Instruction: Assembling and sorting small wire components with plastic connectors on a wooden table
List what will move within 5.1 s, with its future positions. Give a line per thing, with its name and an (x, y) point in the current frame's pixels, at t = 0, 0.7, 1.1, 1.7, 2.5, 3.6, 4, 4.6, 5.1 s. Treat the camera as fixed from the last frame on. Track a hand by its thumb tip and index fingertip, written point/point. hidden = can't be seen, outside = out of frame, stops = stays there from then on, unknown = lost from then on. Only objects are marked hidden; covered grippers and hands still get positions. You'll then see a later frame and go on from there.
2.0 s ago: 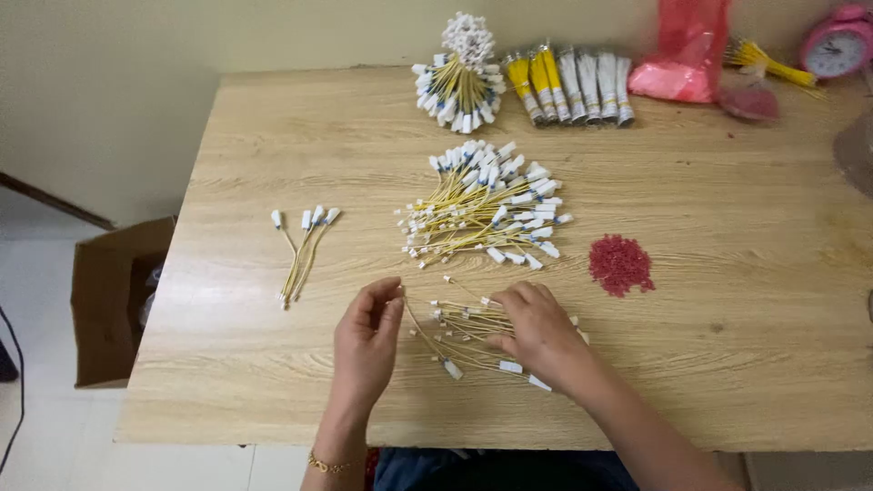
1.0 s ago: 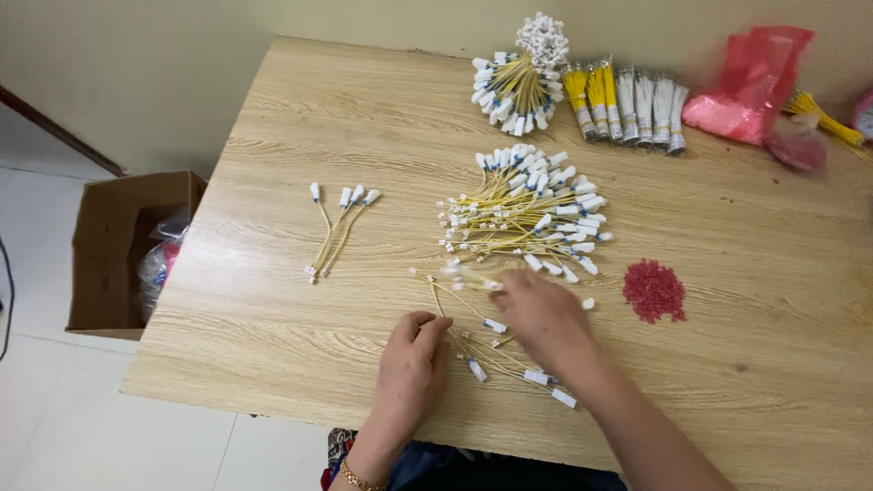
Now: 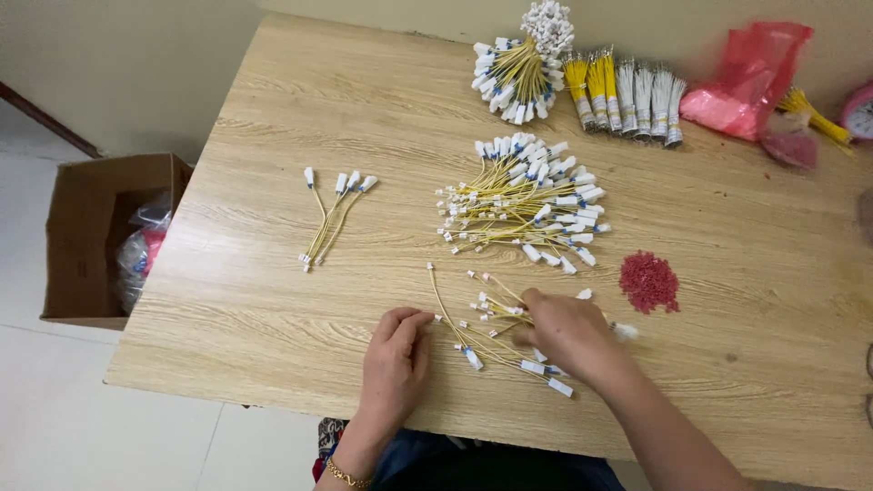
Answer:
bunch of yellow wires with white connectors: (522, 316) (490, 336) (494, 348) (502, 331) (535, 299) (533, 308) (534, 308) (281, 198) (298, 205)
left hand: (423, 335)/(430, 314) (421, 328)/(431, 312) (430, 300)/(444, 293) (421, 300)/(421, 300) (465, 322)/(465, 326) (492, 320)/(484, 287) (525, 324)/(529, 285) (268, 206)/(298, 200) (359, 214)/(382, 198)
right hand: (510, 338)/(532, 325) (475, 365)/(486, 338) (491, 369)/(504, 357) (504, 336)/(509, 333) (533, 313)/(539, 306) (516, 299)/(518, 290) (510, 305)/(513, 256) (535, 332)/(535, 300) (610, 310)/(608, 288)

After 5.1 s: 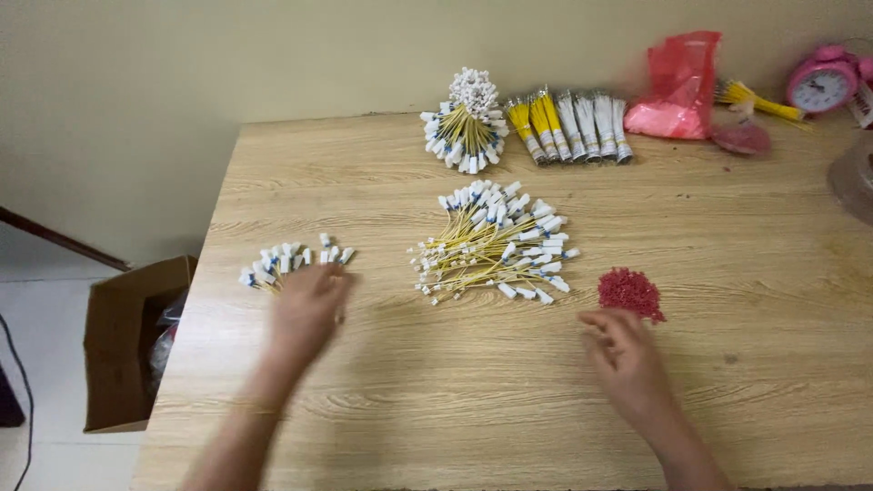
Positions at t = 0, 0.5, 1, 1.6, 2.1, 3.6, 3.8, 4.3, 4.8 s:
yellow wire with white connector: hidden hidden (494, 306) (499, 320) (494, 323) (528, 374) (535, 373) (534, 385) (534, 383)
left hand: (334, 293)/(350, 275) (446, 301)/(445, 292) (482, 345)/(487, 325) (482, 353)/(489, 339) (478, 358)/(481, 345) (503, 388)/(490, 360) stops
right hand: (585, 338)/(580, 317) (652, 339)/(644, 321) (655, 351)/(635, 328) (645, 362)/(628, 342) (596, 346)/(604, 350) (512, 386)/(504, 382) (510, 387)/(515, 387) (511, 393)/(505, 393) (512, 391)/(506, 387)

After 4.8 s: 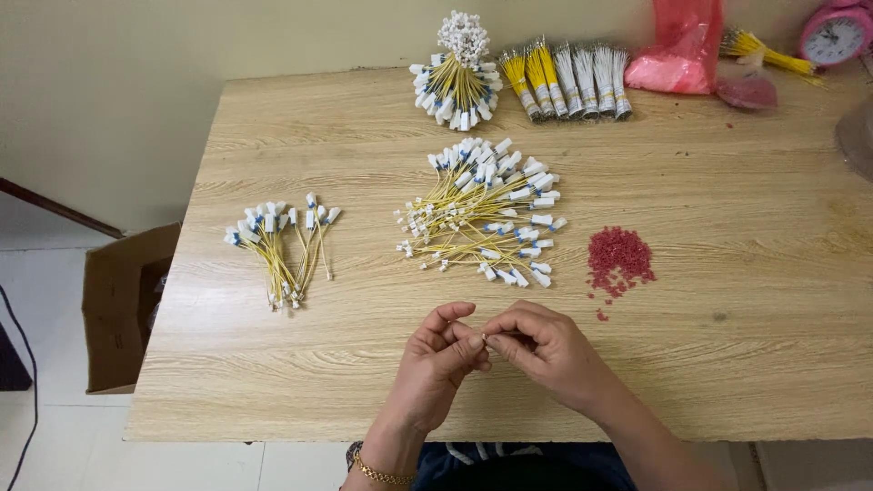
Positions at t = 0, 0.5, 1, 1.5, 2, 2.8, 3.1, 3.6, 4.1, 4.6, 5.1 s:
yellow wire with white connector: hidden hidden hidden hidden hidden (467, 259) (480, 280) (477, 293) (493, 302) (497, 309) (500, 321)
left hand: (479, 340)/(471, 311) (483, 342)/(475, 318) (485, 351)/(477, 319) (459, 339)/(461, 330) (449, 266)/(448, 264) (433, 290)/(437, 280) (452, 308)/(453, 300) (442, 317)/(444, 308) (455, 326)/(448, 314) (458, 331)/(443, 310) (458, 325)/(447, 305)
right hand: (492, 340)/(485, 337) (492, 344)/(480, 340) (498, 347)/(483, 347) (492, 339)/(477, 328) (613, 319)/(612, 309) (608, 290)/(605, 300) (594, 303)/(600, 305) (500, 324)/(496, 316) (476, 327)/(470, 316) (473, 325)/(469, 316) (467, 324)/(459, 320)

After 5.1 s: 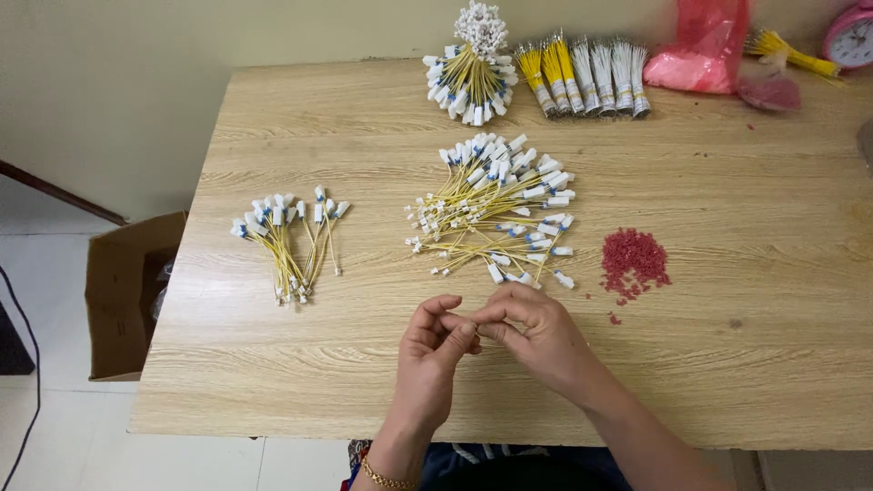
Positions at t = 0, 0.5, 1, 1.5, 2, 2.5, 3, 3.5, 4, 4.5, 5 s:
yellow wire with white connector: (511, 322) (513, 327) (517, 326) (519, 350) stops
yellow wire with white connector: hidden hidden (551, 263) (551, 263) (551, 263) (522, 248) (503, 268) (511, 284) (516, 302) (520, 317) (524, 316)
left hand: (470, 326)/(458, 304) (471, 327)/(460, 303) (475, 328)/(463, 301) (460, 338)/(464, 326) (540, 321)/(526, 293) (506, 274)/(501, 272) (469, 286)/(468, 276) (470, 301)/(470, 304) (475, 313)/(470, 300) stops
right hand: (480, 325)/(472, 321) (479, 326)/(478, 327) (487, 325)/(478, 323) (565, 298)/(558, 293) (589, 295)/(599, 296) (576, 303)/(584, 297) (508, 314)/(504, 300) (495, 303)/(492, 295) (491, 314)/(484, 305) (491, 319)/(484, 317) (493, 317)/(487, 310)

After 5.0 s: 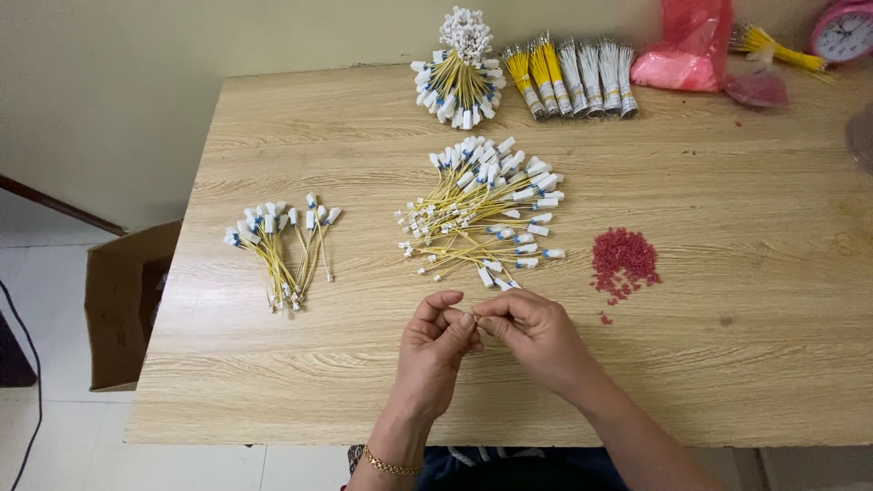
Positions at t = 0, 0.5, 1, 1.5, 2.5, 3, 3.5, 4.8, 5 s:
yellow wire with white connector: (513, 319) (514, 322) (514, 324) (516, 329) (506, 343) (513, 349) stops
yellow wire with white connector: hidden (519, 306) (519, 306) (519, 306) (519, 306) (521, 307) (514, 303) (477, 321) (475, 322)
left hand: (468, 320)/(460, 300) (469, 317)/(459, 299) (471, 320)/(461, 301) (473, 323)/(464, 301) (463, 345)/(463, 329) (473, 334)/(455, 338) (459, 316)/(445, 320) (453, 317)/(452, 317) (453, 313)/(453, 317)
right hand: (482, 321)/(477, 314) (484, 317)/(478, 312) (487, 320)/(477, 314) (485, 323)/(474, 317) (506, 318)/(494, 311) (630, 324)/(625, 315) (600, 312)/(603, 314) (488, 326)/(485, 316) (488, 320)/(483, 310)

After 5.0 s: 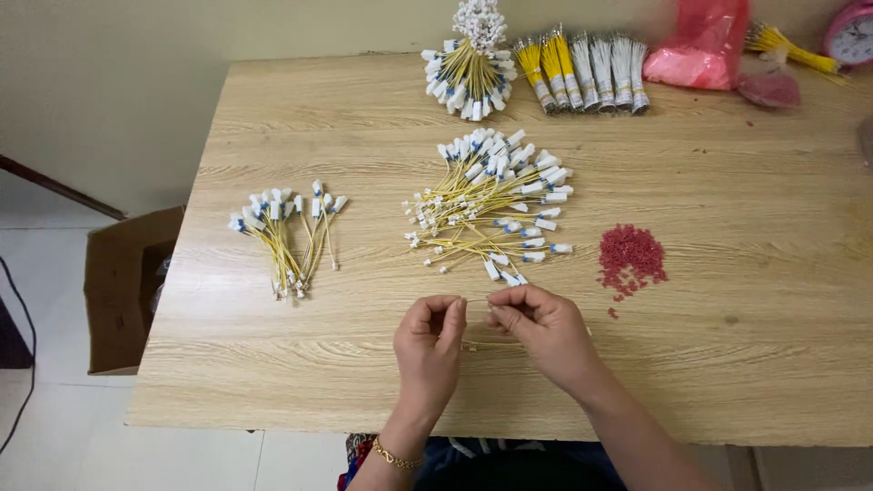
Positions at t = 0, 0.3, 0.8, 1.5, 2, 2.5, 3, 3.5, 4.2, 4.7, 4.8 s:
yellow wire with white connector: (491, 310) (493, 309) (504, 321) (512, 327) (520, 337) (544, 391) (556, 396) (556, 394) (565, 396) (564, 379) (557, 368)
left hand: (460, 304)/(460, 308) (458, 301)/(445, 294) (462, 312)/(452, 300) (466, 314)/(456, 306) (470, 319)/(460, 309) (477, 335)/(464, 323) (487, 344)/(478, 332) (488, 342)/(475, 329) (487, 349)/(476, 331) (480, 339)/(477, 332) (477, 330)/(476, 320)
right hand: (495, 312)/(490, 302) (486, 314)/(484, 302) (475, 320)/(466, 309) (478, 320)/(473, 313) (483, 328)/(485, 321) (493, 350)/(493, 348) (498, 360)/(501, 353) (508, 356)/(506, 352) (505, 360)/(501, 352) (495, 347)/(489, 351) (493, 341)/(480, 337)

